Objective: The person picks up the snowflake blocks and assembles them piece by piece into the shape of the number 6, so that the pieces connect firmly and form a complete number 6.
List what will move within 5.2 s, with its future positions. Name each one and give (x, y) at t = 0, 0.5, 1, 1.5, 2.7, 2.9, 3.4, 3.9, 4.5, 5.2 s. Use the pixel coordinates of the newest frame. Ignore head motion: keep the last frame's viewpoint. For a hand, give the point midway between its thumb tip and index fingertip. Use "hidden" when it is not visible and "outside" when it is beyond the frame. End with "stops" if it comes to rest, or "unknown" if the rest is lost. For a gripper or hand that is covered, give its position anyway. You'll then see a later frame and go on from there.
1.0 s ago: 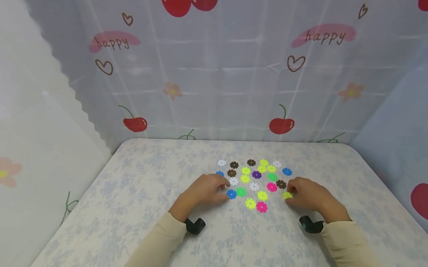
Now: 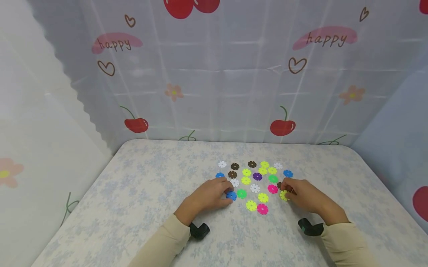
blue snowflake block: (231, 196) (233, 191) (235, 187) (238, 189) (239, 192) (239, 192) (239, 192) (239, 192) (239, 192) (235, 186)
yellow snowflake block: (284, 196) (277, 190) (261, 185) (251, 188) (246, 191) (245, 191) (245, 191) (245, 191) (243, 190) (240, 183)
left hand: (234, 197) (236, 191) (236, 186) (240, 188) (242, 191) (242, 191) (242, 191) (242, 191) (242, 190) (238, 184)
right hand: (284, 195) (278, 190) (264, 188) (254, 191) (250, 195) (249, 195) (248, 195) (249, 196) (247, 195) (253, 190)

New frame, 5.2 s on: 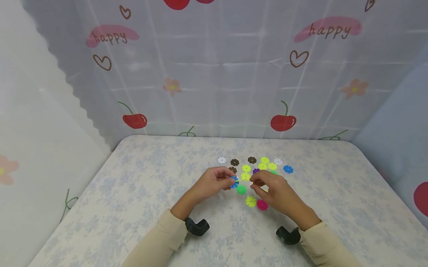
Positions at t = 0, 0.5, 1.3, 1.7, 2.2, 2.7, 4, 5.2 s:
yellow snowflake block: (251, 201) (251, 201) (251, 201) (251, 201) (251, 199) (252, 183) (247, 179) (247, 180)
right hand: (252, 187) (255, 188) (252, 203) (253, 204) (254, 198) (254, 181) (252, 178) (251, 179)

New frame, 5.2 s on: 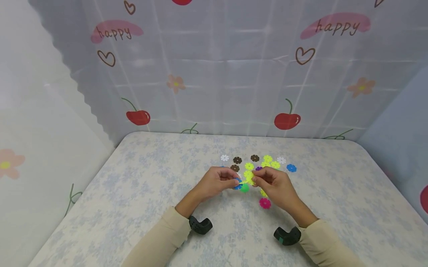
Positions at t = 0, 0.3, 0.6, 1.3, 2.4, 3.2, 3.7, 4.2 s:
blue snowflake block: (237, 185) (237, 184) (236, 186) (235, 194) (234, 192) (228, 182) (228, 182) (226, 193)
yellow snowflake block: (243, 182) (242, 182) (242, 183) (241, 190) (239, 188) (232, 177) (232, 176) (230, 188)
yellow snowflake block: (250, 179) (250, 178) (249, 178) (247, 185) (246, 182) (238, 170) (237, 170) (235, 180)
left hand: (241, 182) (240, 182) (240, 181) (240, 180) (238, 188) (231, 178) (230, 178) (229, 189)
right hand: (254, 178) (254, 176) (253, 177) (249, 183) (254, 180) (263, 204) (268, 200) (267, 194)

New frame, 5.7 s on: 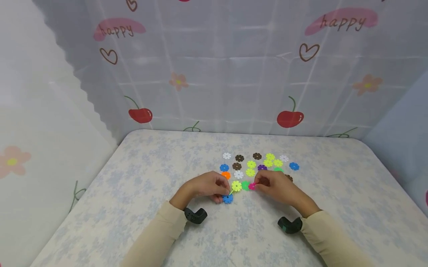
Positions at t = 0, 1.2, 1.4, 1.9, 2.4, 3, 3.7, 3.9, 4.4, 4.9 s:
pink snowflake block: (253, 186) (246, 186) (245, 187) (245, 188) (245, 188) (243, 189) (243, 190) (243, 190) (242, 191) (242, 187)
right hand: (257, 187) (250, 189) (250, 190) (249, 190) (248, 191) stops

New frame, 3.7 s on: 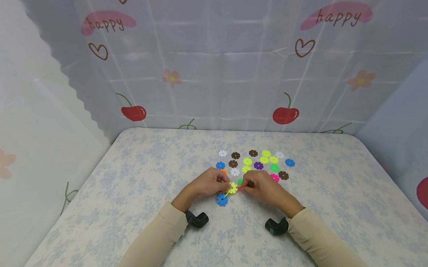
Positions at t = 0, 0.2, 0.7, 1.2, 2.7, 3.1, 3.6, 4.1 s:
pink snowflake block: (240, 188) (240, 188) (238, 189) (238, 185) (237, 179) stops
yellow snowflake block: hidden hidden hidden hidden (262, 183) (253, 179) (247, 177) (246, 179)
right hand: (243, 190) (243, 190) (243, 190) (242, 187) (265, 181) (256, 177) (251, 176) (249, 177)

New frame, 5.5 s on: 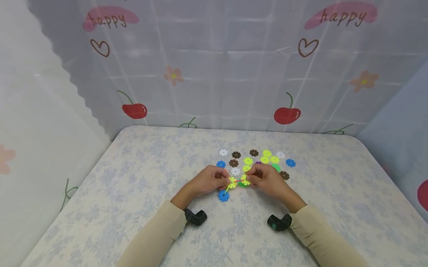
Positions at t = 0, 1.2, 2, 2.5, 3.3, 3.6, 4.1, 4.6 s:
yellow snowflake block: (245, 180) (243, 171) (242, 172) (242, 175) stops
white snowflake block: (256, 177) (256, 177) (252, 175) (252, 174) (250, 175) (250, 176) (249, 176) (246, 175)
right hand: (248, 178) (259, 178) (257, 176) (257, 178) (255, 179) stops

